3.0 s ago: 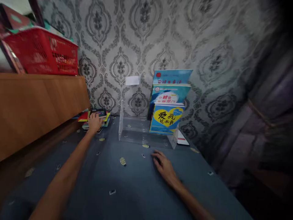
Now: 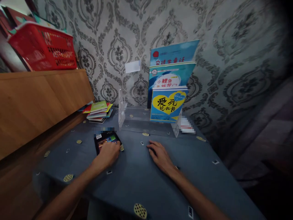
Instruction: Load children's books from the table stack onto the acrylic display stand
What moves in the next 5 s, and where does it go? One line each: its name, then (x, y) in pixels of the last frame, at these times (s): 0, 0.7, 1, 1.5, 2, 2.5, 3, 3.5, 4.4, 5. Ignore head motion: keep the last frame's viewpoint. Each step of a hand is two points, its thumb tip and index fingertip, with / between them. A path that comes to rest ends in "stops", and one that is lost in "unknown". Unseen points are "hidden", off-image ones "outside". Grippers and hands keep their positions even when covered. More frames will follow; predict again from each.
blue Earth book with black back cover: (107, 140) (131, 153) (139, 157) (138, 156) (139, 156) (140, 157) (141, 156) (144, 156) (140, 155) (138, 154)
left hand: (117, 149)/(118, 147) (121, 141)/(118, 140) (132, 144)/(131, 144) (132, 142)/(133, 141) (130, 141)/(133, 139) (131, 143)/(134, 139) (130, 169)/(139, 152) (127, 155)/(133, 147) (134, 143)/(138, 141) (133, 143)/(137, 139)
right hand: (150, 150)/(145, 147) (149, 148)/(145, 145) (148, 151)/(142, 148) (141, 157)/(143, 145) (148, 152)/(151, 143) (150, 152)/(150, 144) (151, 151)/(152, 147) (154, 151)/(155, 153) (137, 147)/(133, 138) (142, 144)/(141, 137)

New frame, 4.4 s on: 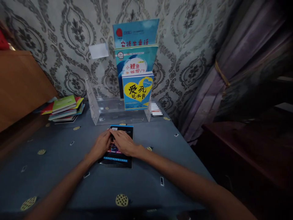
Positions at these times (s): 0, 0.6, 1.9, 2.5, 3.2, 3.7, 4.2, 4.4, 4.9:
blue Earth book with black back cover: (118, 147) (117, 146) (112, 150) stops
left hand: (111, 137)/(115, 133) (110, 137)/(114, 131) (132, 143)/(126, 142) (131, 141)/(126, 142) (132, 142)/(126, 142) (131, 143)/(127, 140) (106, 173)/(117, 147) (111, 170)/(119, 147) (106, 175)/(118, 152)
right hand: (114, 140)/(109, 132) (119, 135)/(118, 128) (136, 125)/(133, 128) (136, 126)/(132, 129) (136, 126)/(132, 128) (134, 130)/(132, 133) (122, 145)/(125, 141) (122, 142)/(124, 136) (128, 136)/(124, 135)

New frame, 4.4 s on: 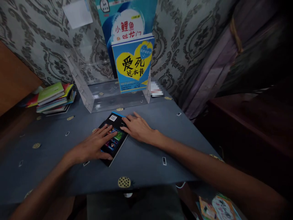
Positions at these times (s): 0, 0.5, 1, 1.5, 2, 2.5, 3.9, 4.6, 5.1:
blue Earth book with black back cover: (111, 137) (111, 137) (115, 128) (116, 130) (115, 129) (115, 130) (116, 131) (110, 136) (106, 135)
left hand: (112, 156)/(118, 133) (106, 162)/(117, 138) (121, 150)/(122, 142) (120, 148)/(122, 143) (120, 150)/(123, 143) (119, 146)/(123, 141) (120, 143)/(116, 128) (120, 155)/(118, 140) (109, 149)/(121, 132)
right hand: (121, 127)/(122, 121) (126, 121)/(122, 120) (125, 119)/(125, 123) (124, 129)/(127, 138) (124, 140)/(128, 147) (125, 131)/(126, 136) (129, 125)/(126, 120) (133, 116)/(129, 115) (129, 125)/(128, 129)

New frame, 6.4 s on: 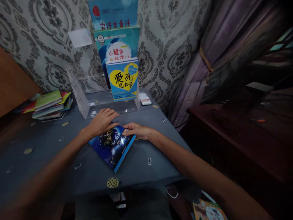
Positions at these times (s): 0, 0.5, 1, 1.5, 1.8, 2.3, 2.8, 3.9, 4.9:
blue Earth book with black back cover: (113, 144) (108, 142) (109, 144) (110, 144) (107, 143) stops
left hand: (119, 124)/(117, 119) (96, 133)/(95, 131) (98, 132)/(99, 127) (98, 132)/(97, 127) (99, 132)/(99, 126) (113, 144)/(121, 141) (110, 162)/(124, 162) (107, 127)/(110, 122) (97, 122)/(96, 120)
right hand: (122, 136)/(119, 134) (115, 142)/(118, 144) (104, 137)/(99, 132) (114, 126)/(110, 122) (117, 124)/(114, 121) (119, 127)/(115, 122) (119, 127)/(115, 123) (106, 140)/(107, 126) (111, 135)/(114, 122)

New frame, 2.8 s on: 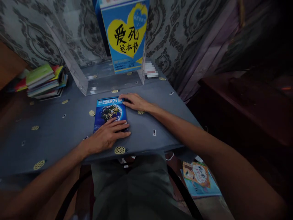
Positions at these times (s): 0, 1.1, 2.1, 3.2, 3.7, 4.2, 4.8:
blue Earth book with black back cover: (111, 117) (112, 120) (111, 118) (117, 97) (117, 91) (115, 86) (118, 40)
left hand: (116, 135)/(131, 134) (110, 103)/(112, 98) (99, 99)/(97, 96) (94, 70)/(102, 75) (115, 97)/(117, 94) (106, 90)/(110, 91) (104, 54)/(103, 43)
right hand: (123, 103)/(118, 98) (110, 115)/(110, 102) (115, 110)/(117, 98) (126, 78)/(122, 83) (131, 74)/(126, 84) (127, 79)/(126, 85) (137, 34)/(137, 46)

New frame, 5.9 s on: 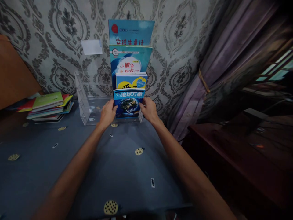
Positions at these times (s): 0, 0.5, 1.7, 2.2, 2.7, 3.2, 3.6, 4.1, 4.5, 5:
blue Earth book with black back cover: (128, 103) (128, 105) (130, 106) (130, 105) (130, 106) (130, 106) (130, 105) (130, 105) (131, 108) (134, 110)
left hand: (116, 106)/(117, 105) (116, 108)/(117, 108) (118, 109)/(118, 107) (118, 109)/(117, 107) (118, 108)/(116, 107) (117, 107)/(115, 104) (115, 106)/(119, 102) (117, 106)/(121, 103) (117, 103)/(122, 103) (118, 102)/(124, 103)
right hand: (140, 103)/(138, 103) (141, 104)/(139, 102) (142, 104)/(142, 100) (142, 104)/(141, 101) (144, 100)/(144, 97) (143, 99)/(145, 93) (143, 98)/(145, 92) (145, 96)/(147, 91) (148, 93)/(148, 89) (152, 89)/(150, 87)

